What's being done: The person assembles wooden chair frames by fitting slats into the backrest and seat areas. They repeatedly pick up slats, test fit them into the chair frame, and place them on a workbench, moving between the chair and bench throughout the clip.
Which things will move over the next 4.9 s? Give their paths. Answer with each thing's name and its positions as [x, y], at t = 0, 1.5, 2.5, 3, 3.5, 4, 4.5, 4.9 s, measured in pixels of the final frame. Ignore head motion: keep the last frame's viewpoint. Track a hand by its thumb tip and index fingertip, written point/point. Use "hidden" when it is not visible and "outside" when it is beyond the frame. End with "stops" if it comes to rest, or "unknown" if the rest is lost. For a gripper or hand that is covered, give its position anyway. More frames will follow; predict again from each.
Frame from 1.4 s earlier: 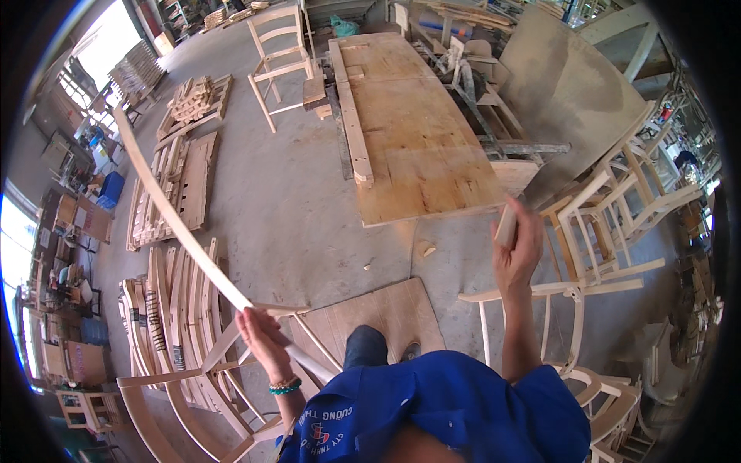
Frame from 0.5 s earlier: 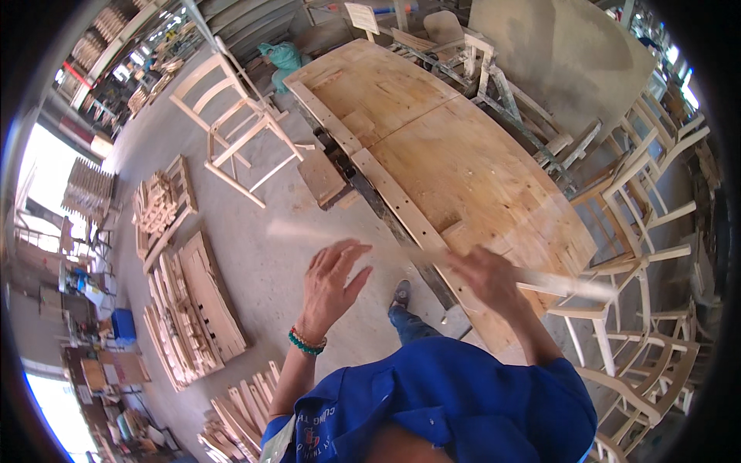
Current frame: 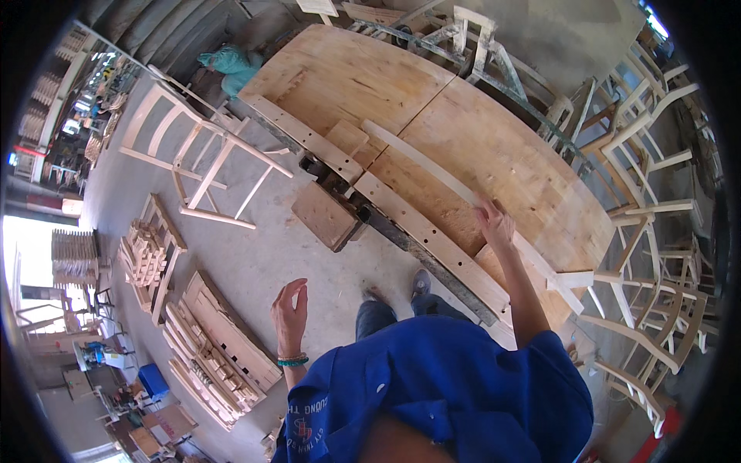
long curved wooden slat: [477, 201] [446, 166] [446, 166] [446, 166] [446, 166] [446, 166] [427, 166] [420, 174]
left hand: [303, 288]/[303, 281] [323, 285]/[319, 284] [469, 190]/[461, 184] [469, 182]/[461, 177] [393, 324]/[388, 325] [301, 193]/[309, 198] [366, 125]/[372, 119] [367, 129]/[369, 126]
right hand: [478, 210]/[477, 194] [358, 303]/[364, 302] [311, 338]/[323, 340] [312, 339]/[324, 340] [324, 341]/[336, 342] [422, 316]/[424, 312] [414, 167]/[421, 151] [414, 169]/[420, 160]

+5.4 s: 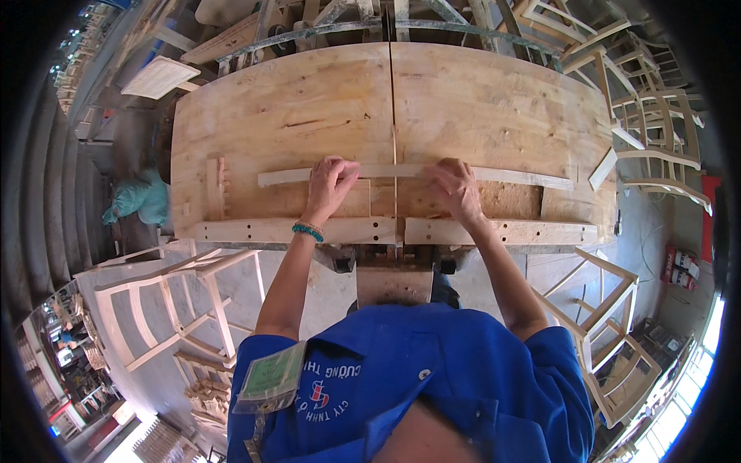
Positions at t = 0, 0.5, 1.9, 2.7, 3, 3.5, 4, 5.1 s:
long curved wooden slat: [417, 171] [418, 169] [424, 153] [422, 151] [425, 149] [423, 149] [422, 147] [426, 154]
right hand: [432, 185]/[430, 167] [451, 186]/[448, 165] [446, 167]/[452, 156] [446, 164]/[450, 153] stops

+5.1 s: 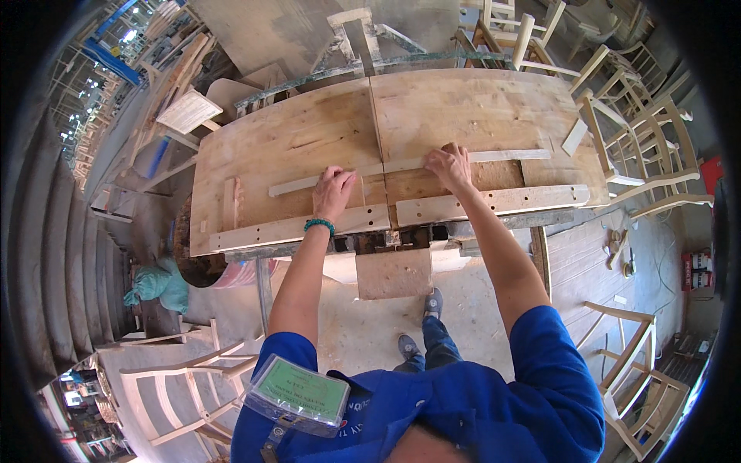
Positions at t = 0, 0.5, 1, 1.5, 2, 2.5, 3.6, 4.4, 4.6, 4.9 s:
long curved wooden slat: [411, 164] [442, 164] [494, 159] [516, 150] stops
short wooden slat: hidden [323, 179] [318, 170] [434, 123] [580, 327] [618, 357] [476, 360] [461, 350] stops
plywood sliding saw table: [382, 146] [384, 146] [440, 149] stops
left hand: [355, 176]/[353, 172] [355, 178]/[344, 165] [342, 156]/[334, 158] [421, 92]/[426, 94] [516, 236]/[516, 234] [507, 320]/[502, 315] [464, 248]/[458, 246] [460, 179]/[449, 153] [461, 170]/[450, 143] [461, 172]/[446, 150]
right hand: [428, 164]/[429, 155] [429, 167]/[422, 154] [452, 177]/[444, 174] [441, 164]/[426, 163] [566, 334]/[561, 332] [627, 353]/[625, 353] [475, 364]/[470, 362] [459, 361]/[450, 361] stops

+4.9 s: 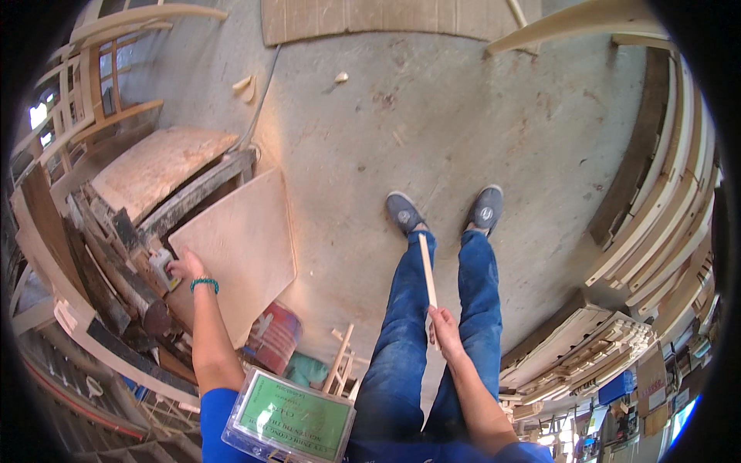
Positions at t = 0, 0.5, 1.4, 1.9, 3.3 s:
left hand: [181, 239]/[163, 266] [338, 287]/[336, 273] unknown

